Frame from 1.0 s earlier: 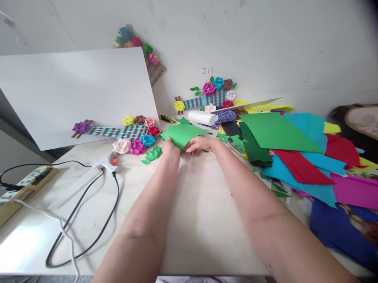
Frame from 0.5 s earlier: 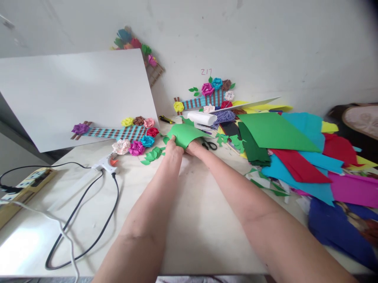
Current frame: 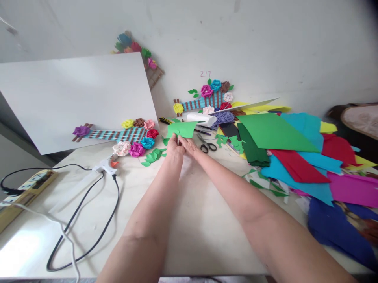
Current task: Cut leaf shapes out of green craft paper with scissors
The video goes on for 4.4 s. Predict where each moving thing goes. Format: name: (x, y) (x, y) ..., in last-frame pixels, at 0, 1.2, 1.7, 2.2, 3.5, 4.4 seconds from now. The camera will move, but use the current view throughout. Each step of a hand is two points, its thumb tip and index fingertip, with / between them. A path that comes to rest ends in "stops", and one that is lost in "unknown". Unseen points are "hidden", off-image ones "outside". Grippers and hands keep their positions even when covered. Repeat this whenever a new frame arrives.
black-handled scissors: (205, 145) (205, 145) (205, 145) (205, 145) (206, 145) (213, 148)
left hand: (175, 132)/(176, 132) (176, 132)/(180, 135) (180, 132)/(178, 140) (182, 132)/(181, 138) (178, 130)/(177, 132) (173, 132)/(173, 131)

